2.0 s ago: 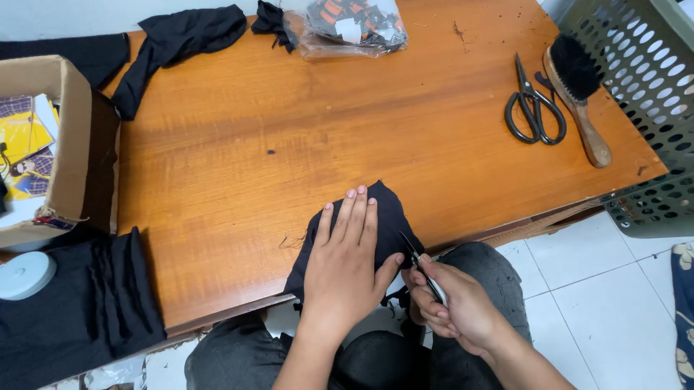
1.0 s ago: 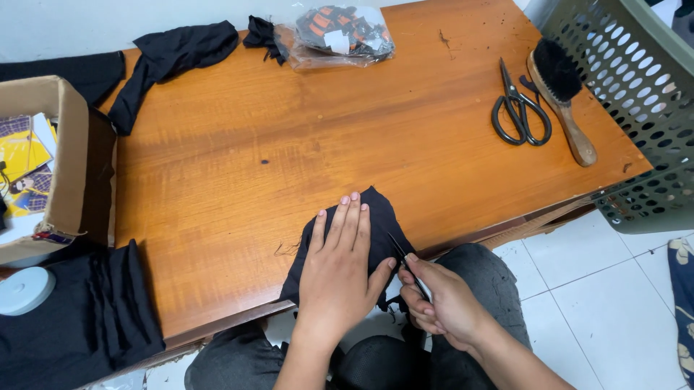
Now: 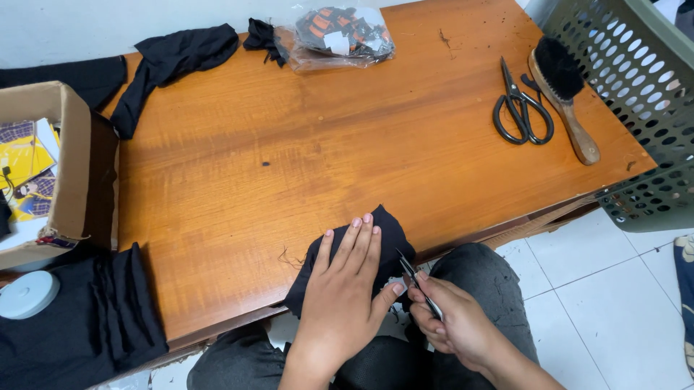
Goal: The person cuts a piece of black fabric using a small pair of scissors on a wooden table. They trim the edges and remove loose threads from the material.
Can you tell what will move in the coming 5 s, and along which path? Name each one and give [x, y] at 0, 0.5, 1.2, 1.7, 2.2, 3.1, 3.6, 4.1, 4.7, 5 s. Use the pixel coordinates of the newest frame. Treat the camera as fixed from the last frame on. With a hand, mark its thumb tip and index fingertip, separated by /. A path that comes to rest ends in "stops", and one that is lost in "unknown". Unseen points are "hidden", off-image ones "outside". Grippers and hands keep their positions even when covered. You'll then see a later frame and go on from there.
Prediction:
small thread snips: [419, 284] [417, 283] [413, 278] [413, 278] [409, 273] [401, 265] [409, 284] [404, 277] [399, 266] [395, 265]
left hand: [400, 282]/[372, 232] [380, 272]/[373, 224] [383, 269]/[362, 220] [382, 272]/[361, 220] [382, 272]/[361, 219] [381, 271]/[361, 221] [390, 289]/[370, 233] [387, 292]/[371, 235] [389, 298]/[362, 234] [386, 301]/[360, 234]
right hand: [425, 271]/[418, 301] [423, 270]/[416, 301] [417, 261]/[408, 294] [420, 264]/[412, 294] [413, 260]/[409, 290] [405, 252]/[403, 285] [415, 269]/[409, 302] [409, 260]/[403, 294] [405, 253]/[399, 286] [399, 249]/[395, 284]

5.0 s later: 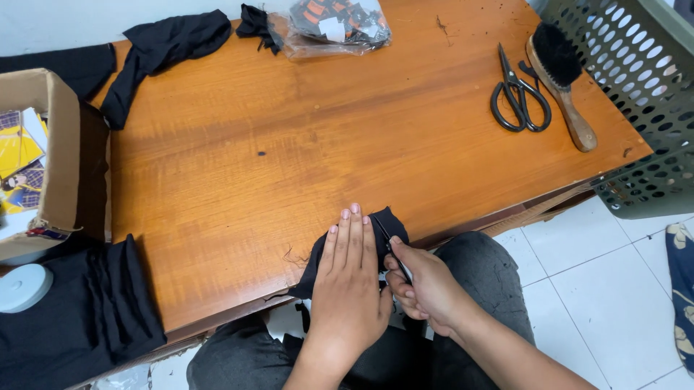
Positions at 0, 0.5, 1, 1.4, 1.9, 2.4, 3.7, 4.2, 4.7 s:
rectangular black fabric piece: [351, 255] [349, 249] [355, 250] [356, 255] [315, 214] [336, 161] [323, 120] [325, 137] [325, 125]
small thread snips: [395, 251] [390, 242] [393, 240] [474, 233] [500, 188] [416, 71] [420, 50] [447, 32] [424, 64]
left hand: [387, 286]/[360, 221] [383, 280]/[365, 213] [383, 282]/[375, 215] [377, 258]/[358, 201] [301, 123]/[265, 90] [210, 86]/[209, 61] [209, 93]/[166, 64] [232, 108]/[185, 78] [246, 95]/[210, 67]
right hand: [399, 236]/[395, 271] [396, 229]/[392, 264] [398, 229]/[394, 262] [487, 226]/[471, 253] [471, 210]/[483, 214] [403, 122]/[434, 92] [402, 83]/[433, 62] [426, 52]/[442, 45] [423, 72]/[425, 55]

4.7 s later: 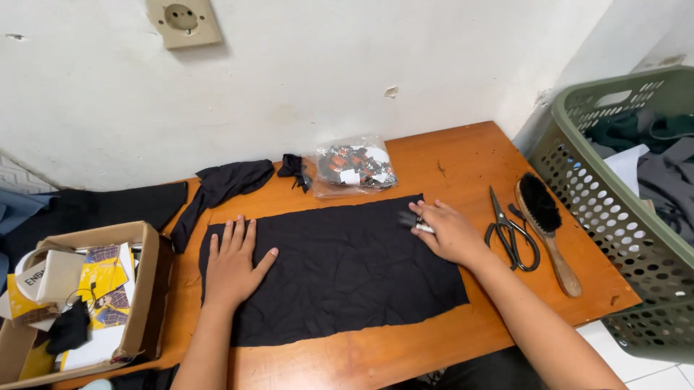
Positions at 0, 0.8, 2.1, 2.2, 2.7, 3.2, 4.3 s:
rectangular black fabric piece: [336, 271] [333, 284] [347, 319] [348, 318] [338, 315] [327, 315] [303, 331]
small thread snips: [418, 223] [439, 269] [506, 289] [492, 296] [484, 283] [438, 296] [347, 264]
left hand: [276, 247]/[252, 221] [275, 343]/[231, 310] outside/[283, 387] outside/[293, 382] [277, 344]/[248, 314] [276, 345]/[241, 318] outside
right hand: [416, 231]/[419, 215] [439, 288]/[448, 248] [477, 295]/[500, 296] [472, 311]/[485, 306] [465, 296]/[484, 294] [425, 304]/[422, 270] [343, 281]/[352, 262]

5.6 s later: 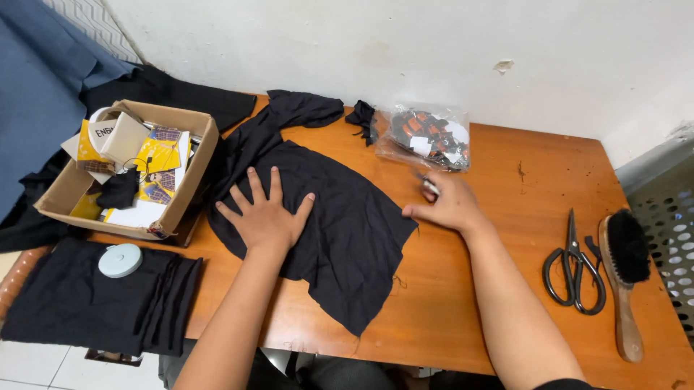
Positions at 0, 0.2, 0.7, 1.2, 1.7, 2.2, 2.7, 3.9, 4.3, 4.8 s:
rectangular black fabric piece: [320, 227] [320, 228] [316, 236] [317, 223] [322, 226] [317, 231] [317, 224] [303, 220] stops
small thread snips: [427, 185] [417, 184] [426, 168] [448, 164] [452, 156] [457, 162] [450, 162] [460, 163] [418, 182] [404, 188]
left hand: [308, 194]/[273, 174] [318, 215]/[293, 176] [390, 252]/[376, 230] [410, 203]/[401, 200] [413, 191]/[406, 180] [410, 198]/[407, 186] [401, 176]/[400, 172] [353, 148]/[355, 148] [336, 144]/[342, 143] [345, 147]/[352, 146]
right hand: [399, 214]/[432, 198] [400, 224]/[429, 198] [412, 180]/[431, 179] [430, 169]/[442, 180] [420, 180]/[449, 180] [421, 176]/[449, 181] [424, 171]/[441, 182] [423, 185]/[451, 182] [393, 212]/[422, 200] [378, 212]/[407, 204]

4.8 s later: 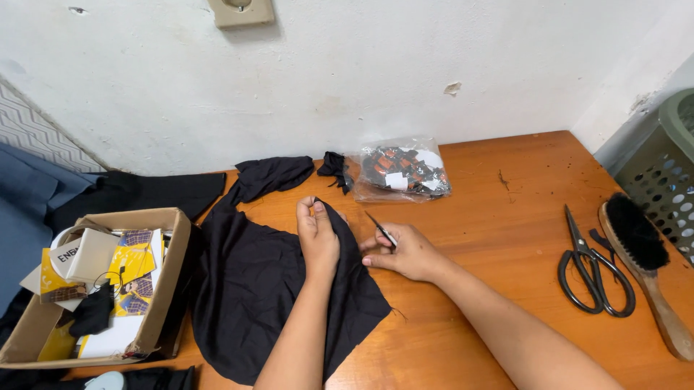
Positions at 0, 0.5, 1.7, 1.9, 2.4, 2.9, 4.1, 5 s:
rectangular black fabric piece: [284, 292] [283, 289] [274, 291] [271, 293] [271, 293] [271, 292] [282, 272] [283, 284]
small thread snips: [383, 231] [406, 208] [412, 193] [386, 226] [366, 242] [365, 242] [386, 224] [431, 187]
left hand: [314, 204]/[322, 201] [302, 204]/[305, 202] [372, 237]/[377, 240] [358, 225]/[361, 230] [355, 224]/[358, 228] [355, 220]/[360, 226] [267, 208]/[263, 196] [382, 245]/[383, 234]
right hand: [364, 262]/[391, 247] [374, 242]/[406, 231] [413, 196]/[408, 217] [395, 216]/[393, 240] [379, 243]/[387, 261] [377, 243]/[391, 261] [370, 256]/[385, 238] [405, 205]/[427, 201]

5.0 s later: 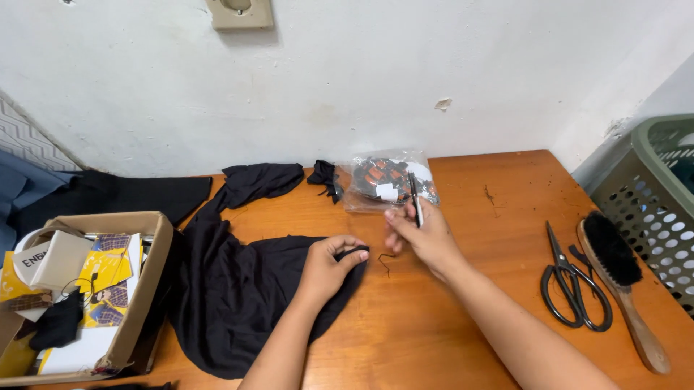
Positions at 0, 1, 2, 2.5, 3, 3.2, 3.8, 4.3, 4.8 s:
small thread snips: [415, 199] [377, 253] [382, 248] [385, 250] [386, 251] [385, 252] [387, 257] [392, 253] [403, 244]
left hand: [365, 256]/[365, 245] [370, 251]/[370, 243] [373, 246]/[371, 242] [380, 251]/[375, 243] [377, 252]/[374, 244] [378, 257]/[375, 249] [378, 264]/[376, 254] [378, 264]/[376, 255] [389, 274]/[377, 262]
right hand: [389, 216]/[411, 213] [383, 258]/[379, 272] [392, 242]/[385, 271] [393, 240]/[391, 268] [392, 239]/[396, 269] [392, 242]/[398, 269] [392, 246]/[405, 274] [398, 241]/[411, 267] [392, 245]/[384, 256]

